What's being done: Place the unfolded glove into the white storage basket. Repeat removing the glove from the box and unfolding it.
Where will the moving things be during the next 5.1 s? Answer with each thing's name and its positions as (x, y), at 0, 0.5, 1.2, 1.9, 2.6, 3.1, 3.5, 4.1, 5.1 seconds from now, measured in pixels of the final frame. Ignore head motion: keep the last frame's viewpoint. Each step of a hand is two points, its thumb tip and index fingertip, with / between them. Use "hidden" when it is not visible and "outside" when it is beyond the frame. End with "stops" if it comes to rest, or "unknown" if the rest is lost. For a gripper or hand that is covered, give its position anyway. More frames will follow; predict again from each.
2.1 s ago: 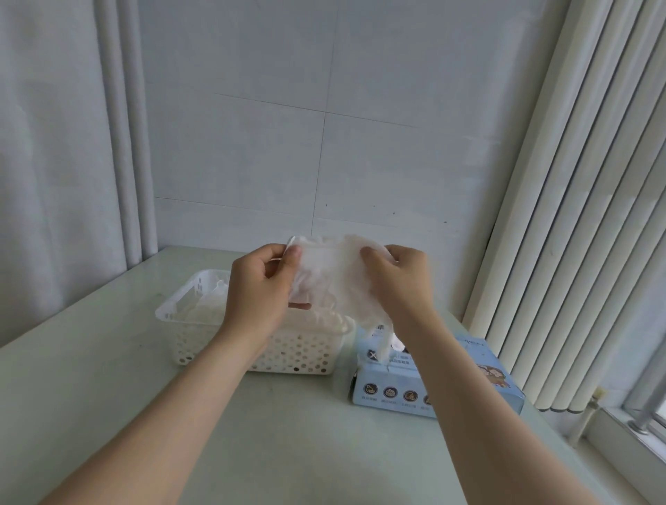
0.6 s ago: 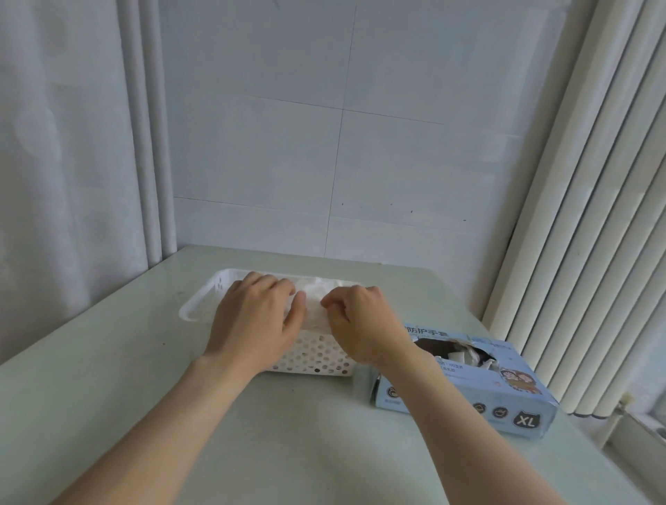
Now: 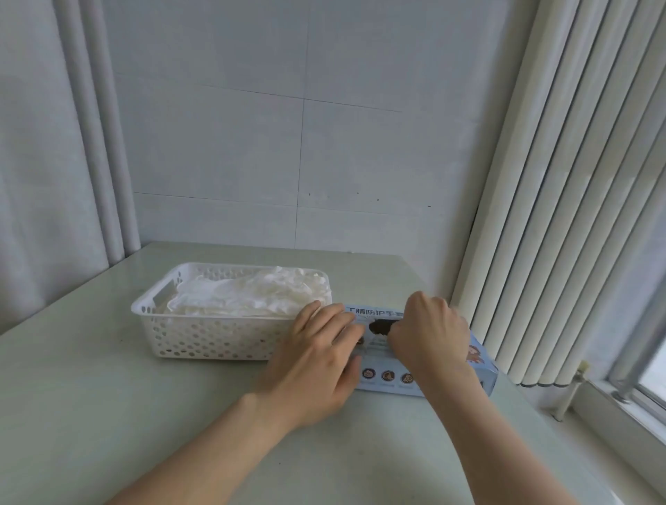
white disposable glove: hidden hidden (401, 320) (381, 322) (333, 302) (326, 304) (318, 306) (295, 283) (266, 298)
white disposable glove: hidden hidden hidden hidden (403, 319) (420, 322) stops
left hand: (354, 356)/(356, 335) (360, 368)/(356, 344) (360, 367)/(359, 343) (368, 326)/(353, 327) (295, 274)/(303, 297) (304, 267)/(311, 299) (283, 284)/(305, 270) (258, 242)/(263, 257) (217, 239)/(220, 238)
right hand: (416, 328)/(415, 326) (427, 336)/(429, 333) (419, 279)/(418, 277) (385, 286)/(379, 280) (423, 326)/(401, 312) (337, 327)/(342, 281) (351, 283)/(341, 277) (351, 269)/(325, 245) (308, 256)/(308, 266)

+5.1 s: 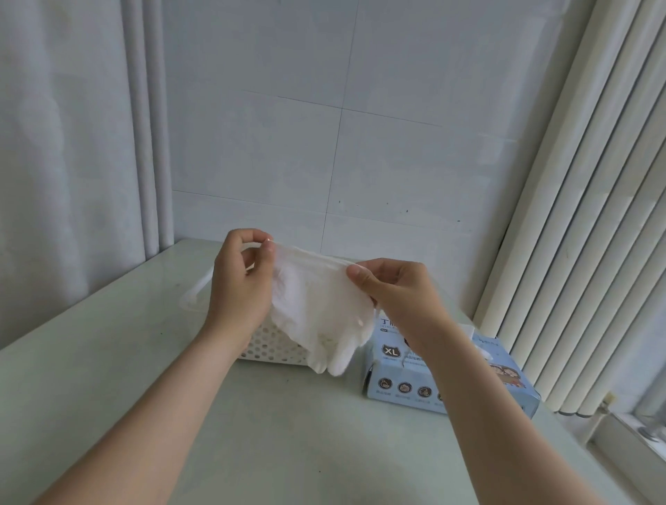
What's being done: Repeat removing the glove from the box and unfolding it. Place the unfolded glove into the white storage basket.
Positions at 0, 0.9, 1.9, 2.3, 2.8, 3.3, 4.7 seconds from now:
white disposable glove: (318, 305) (370, 307) stops
white disposable glove: (477, 347) (477, 347) (477, 347) (477, 347) (457, 342) (469, 333) (464, 332)
left hand: (266, 243)/(269, 242) (240, 259)/(245, 250) (353, 275)/(347, 287) (411, 321)/(408, 322) (444, 342)/(439, 327) (443, 348)/(433, 305) (435, 312)/(431, 317)
right hand: (353, 266)/(351, 275) (320, 267)/(320, 251) (404, 303)/(383, 296) (470, 321)/(457, 313) (473, 338)/(459, 327) (487, 297)/(478, 289) (471, 294)/(456, 282)

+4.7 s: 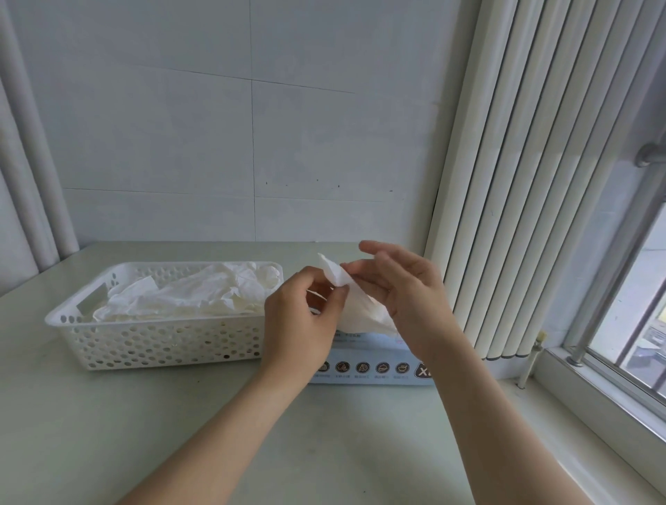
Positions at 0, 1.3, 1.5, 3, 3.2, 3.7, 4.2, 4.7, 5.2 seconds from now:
white disposable glove: (357, 302) (284, 273) (279, 272) (191, 267) (191, 267) (188, 251) (165, 268) (173, 286) (176, 291)
left hand: (342, 285)/(337, 291) (242, 240)/(256, 248) (234, 239)/(248, 238) (219, 214)/(217, 222) (214, 197)/(207, 226) (167, 190)/(172, 209) (140, 237)/(124, 250) (192, 272)/(194, 275) (234, 266)/(248, 263)
right hand: (376, 261)/(361, 251) (336, 315)/(340, 321) (324, 312)/(345, 281) (248, 230)/(244, 240) (250, 208)/(248, 224) (240, 241)/(247, 255) (236, 250)/(255, 230) (241, 285)/(222, 295) (297, 271)/(274, 262)

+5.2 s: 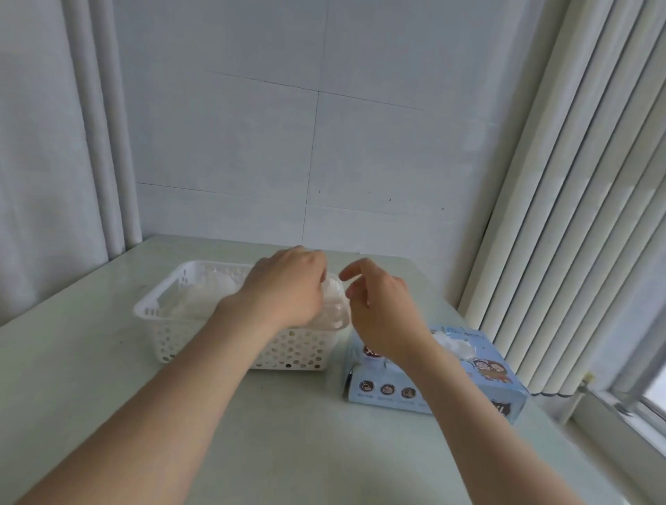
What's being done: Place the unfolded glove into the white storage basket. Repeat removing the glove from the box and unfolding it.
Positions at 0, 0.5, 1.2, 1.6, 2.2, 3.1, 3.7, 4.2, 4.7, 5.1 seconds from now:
white disposable glove: (454, 346) (436, 345) (444, 314) (446, 308) (409, 306) (392, 286) (381, 287) (386, 328) (332, 295) (278, 281)
left hand: (308, 277)/(318, 274) (419, 347)/(413, 334) (446, 338)/(411, 298) (438, 288)/(427, 282) (375, 264)/(384, 270) (370, 255)/(376, 274) (350, 231)/(334, 263) (388, 239)/(365, 269) (313, 212)/(314, 227) (249, 233)/(236, 251)
right hand: (367, 288)/(344, 277) (435, 336)/(461, 346) (448, 261)/(441, 264) (430, 280)/(418, 254) (416, 287)/(404, 290) (421, 297)/(409, 287) (364, 301)/(382, 321) (381, 278)/(375, 292) (373, 271)/(373, 288) (327, 240)/(335, 241)

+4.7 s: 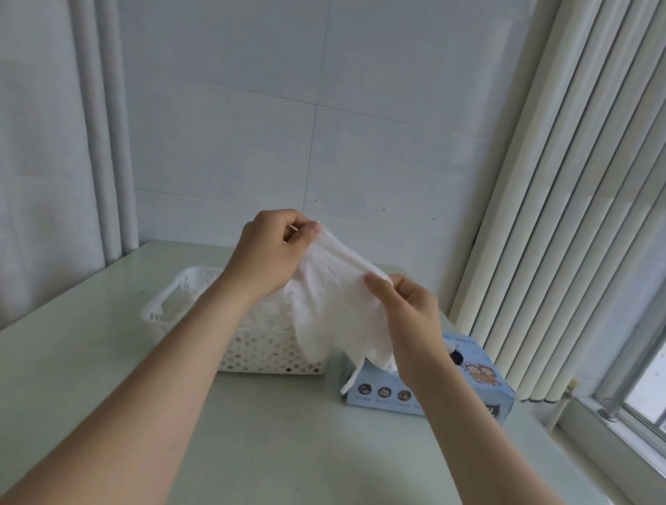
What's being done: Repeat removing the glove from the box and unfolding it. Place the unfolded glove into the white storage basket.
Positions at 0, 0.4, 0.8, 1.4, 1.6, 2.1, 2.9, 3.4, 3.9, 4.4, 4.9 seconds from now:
white disposable glove: (338, 300) (279, 286) (291, 309) stops
white disposable glove: hidden hidden (398, 337) (398, 337) (398, 337) (438, 346) (450, 341) (437, 317) (421, 321) (415, 301) (388, 263)
left hand: (315, 222)/(315, 237) (251, 241)/(239, 258) (199, 266)/(197, 249) (317, 278)/(328, 284) (367, 295)/(382, 300) (390, 338)/(384, 340) (408, 303)/(411, 299) (385, 279)/(397, 301) (391, 277)/(383, 304) (364, 247)/(366, 272) (327, 214)/(321, 245)
right hand: (371, 278)/(371, 295) (326, 248)/(334, 250) (284, 275)/(279, 269) (371, 309)/(345, 298) (411, 323)/(388, 315) (441, 338)/(433, 331) (406, 290)/(414, 271) (399, 291)/(396, 296) (405, 302)/(407, 273) (430, 287)/(423, 293) (437, 242)/(419, 245)

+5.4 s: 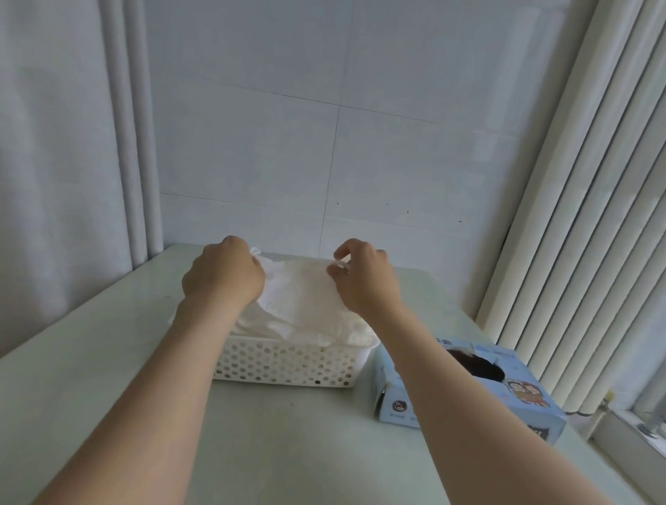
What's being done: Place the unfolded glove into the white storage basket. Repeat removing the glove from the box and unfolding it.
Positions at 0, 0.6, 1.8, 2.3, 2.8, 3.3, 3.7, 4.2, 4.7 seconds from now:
white disposable glove: hidden hidden hidden (428, 342) (420, 356) (419, 354) (419, 353) (440, 328) (459, 329)
blue glove box: (469, 390) (469, 390) (461, 358) (458, 350) (463, 347) (459, 345) (458, 345) (454, 345) (470, 386)
left hand: (242, 257)/(237, 266) (305, 329)/(297, 303) (436, 396)/(428, 354) (426, 389)/(427, 302) (424, 387)/(421, 304) (425, 386)/(414, 308) (419, 385)/(409, 311) (403, 381)/(421, 302) (431, 407)/(426, 346)
right hand: (337, 262)/(340, 255) (322, 315)/(322, 304) (472, 330)/(466, 303) (479, 333)/(477, 346) (440, 362)/(436, 374) (430, 369)/(427, 376) (425, 369)/(424, 373) (457, 325)/(445, 309) (497, 300)/(481, 288)

